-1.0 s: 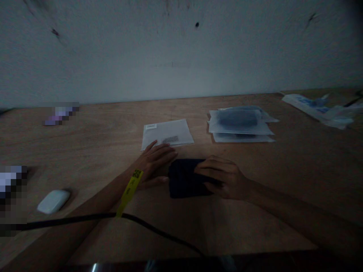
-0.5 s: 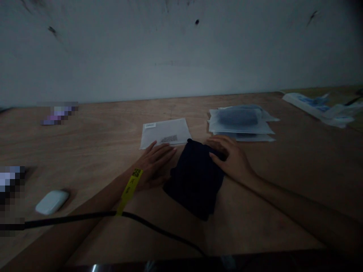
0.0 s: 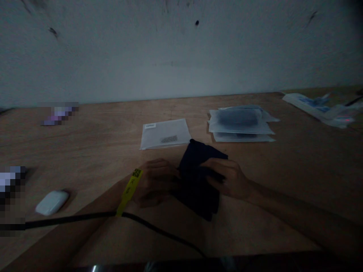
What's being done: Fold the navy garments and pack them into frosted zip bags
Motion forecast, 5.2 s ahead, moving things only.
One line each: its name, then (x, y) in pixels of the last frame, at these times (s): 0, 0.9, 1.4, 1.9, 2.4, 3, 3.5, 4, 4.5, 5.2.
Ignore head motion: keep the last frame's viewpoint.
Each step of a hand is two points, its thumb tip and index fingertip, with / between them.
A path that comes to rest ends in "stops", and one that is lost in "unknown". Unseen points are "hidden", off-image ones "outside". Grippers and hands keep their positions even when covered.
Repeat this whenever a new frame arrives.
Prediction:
navy garment: (199, 178) (182, 167) (181, 165) (179, 201) (179, 195) (180, 194) (178, 189) (177, 189) (177, 187) (181, 186)
left hand: (169, 197)/(180, 191) (145, 159)/(148, 150) (141, 148)/(140, 147) (120, 181)/(142, 174) (158, 182)/(169, 160) (161, 200)/(176, 167) (149, 154)/(155, 143) (140, 143)/(140, 146) (145, 145)/(138, 132) (166, 213)/(181, 177)
right hand: (206, 174)/(198, 170) (224, 151)/(218, 140) (219, 147)/(216, 145) (287, 213)/(236, 208) (210, 190)/(201, 157) (208, 177)/(206, 153) (206, 179)/(204, 150) (206, 178)/(203, 150) (206, 176)/(204, 150) (216, 199)/(206, 169)

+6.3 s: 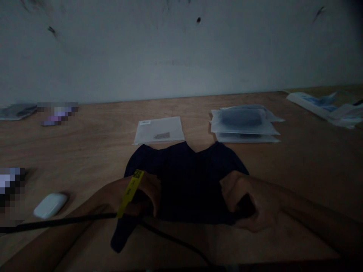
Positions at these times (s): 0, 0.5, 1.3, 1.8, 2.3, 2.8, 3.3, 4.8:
navy garment: (186, 186) (185, 189) (185, 174) (185, 169) (185, 171) (189, 169) (189, 168) (206, 172)
left hand: (156, 213)/(153, 221) (148, 228)/(156, 217) (142, 152)/(144, 149) (144, 151)/(148, 139) (167, 187)/(177, 164) (164, 186)/(171, 159) (162, 187)/(169, 158) (159, 179)/(168, 144)
right hand: (238, 230)/(239, 219) (244, 225)/(220, 207) (223, 153)/(219, 141) (220, 148)/(220, 143) (209, 188)/(196, 164) (216, 171)/(202, 161) (221, 154)/(216, 146) (236, 143)/(232, 135)

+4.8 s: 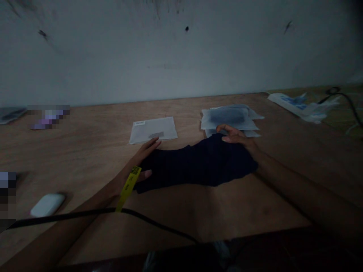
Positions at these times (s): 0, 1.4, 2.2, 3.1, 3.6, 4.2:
navy garment: (196, 165) (180, 161) (183, 159) (187, 156) (172, 159) (179, 166)
left hand: (154, 173)/(161, 142) (166, 168)/(173, 152) (164, 167)/(175, 157) (172, 196)/(179, 157) (168, 185)/(176, 154) (168, 185)/(175, 155)
right hand: (221, 138)/(218, 132) (190, 160)/(197, 151) (197, 154)/(200, 144) (200, 151)/(203, 134) (190, 189)/(173, 174) (186, 195)/(183, 168)

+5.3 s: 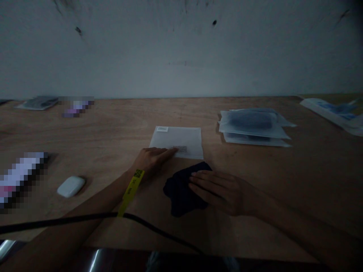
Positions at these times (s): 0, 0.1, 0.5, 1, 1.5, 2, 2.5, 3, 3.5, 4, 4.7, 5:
navy garment: (186, 189) (185, 192) (185, 192) (184, 192) (182, 197) (191, 178) (201, 174) (196, 174) (192, 165) (192, 158) (196, 158) (197, 158)
frosted zip bag with white label: (178, 143) (180, 145) (181, 148) (182, 147) (193, 153) (199, 149) (198, 151) (192, 152) (191, 158) (194, 159) (196, 159) (196, 160)
left hand: (167, 158)/(177, 151) (173, 161)/(180, 153) (167, 162)/(180, 155) (174, 168)/(181, 163) (178, 176)/(195, 165) (176, 169)/(185, 162) (183, 178)/(193, 173) (182, 181)/(191, 175) (184, 187)/(197, 183) unknown
right hand: (206, 194)/(191, 188) (205, 196)/(190, 191) (206, 197)/(191, 192) (204, 197)/(190, 194) (199, 195)/(188, 193) (210, 175)/(196, 170) (218, 169)/(204, 161) (212, 173)/(200, 168) (211, 172)/(201, 164) (204, 177)/(198, 164) (210, 202)/(196, 193) (195, 200)/(184, 194)

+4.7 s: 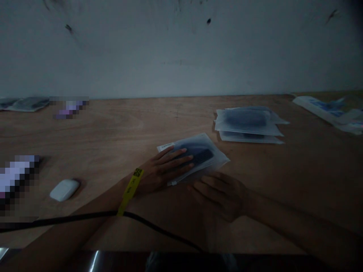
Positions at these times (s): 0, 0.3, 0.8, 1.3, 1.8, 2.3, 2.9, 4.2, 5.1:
navy garment: (193, 156) (193, 157) (192, 156) (189, 156) (186, 155) (185, 153) (166, 152) (115, 132) (117, 133)
frosted zip bag with white label: (193, 158) (193, 159) (192, 156) (188, 157) (186, 155) (183, 154) (165, 155) (115, 133) (116, 133)
left hand: (178, 181)/(192, 167) (180, 181)/(194, 167) (179, 179)/(193, 168) (171, 179)/(186, 173) (168, 176)/(181, 173) (164, 186)/(181, 169) (172, 167)/(187, 155) (153, 144)/(154, 127) unknown
right hand: (207, 200)/(193, 192) (192, 199)/(182, 193) (181, 197)/(179, 194) (196, 187)/(192, 186) (216, 174)/(211, 176) (217, 165)/(216, 166) (208, 177)/(201, 168) (208, 171)/(199, 162) (211, 162)/(202, 151)

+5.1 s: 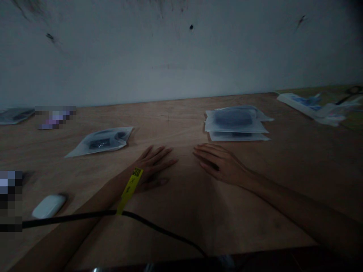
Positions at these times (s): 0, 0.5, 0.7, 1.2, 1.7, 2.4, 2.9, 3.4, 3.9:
frosted zip bag holding a folded navy garment: (234, 121) (234, 121) (232, 120) (215, 127) (215, 126) (179, 162) (182, 154) (184, 152) (185, 152)
right hand: (203, 163)/(193, 153) (222, 138)/(226, 117) (224, 138)/(228, 119) (216, 142)/(214, 128) (227, 137)/(220, 126) (203, 176)/(187, 168) (209, 164)/(193, 157) (202, 171)/(192, 167) (168, 179)/(168, 178)

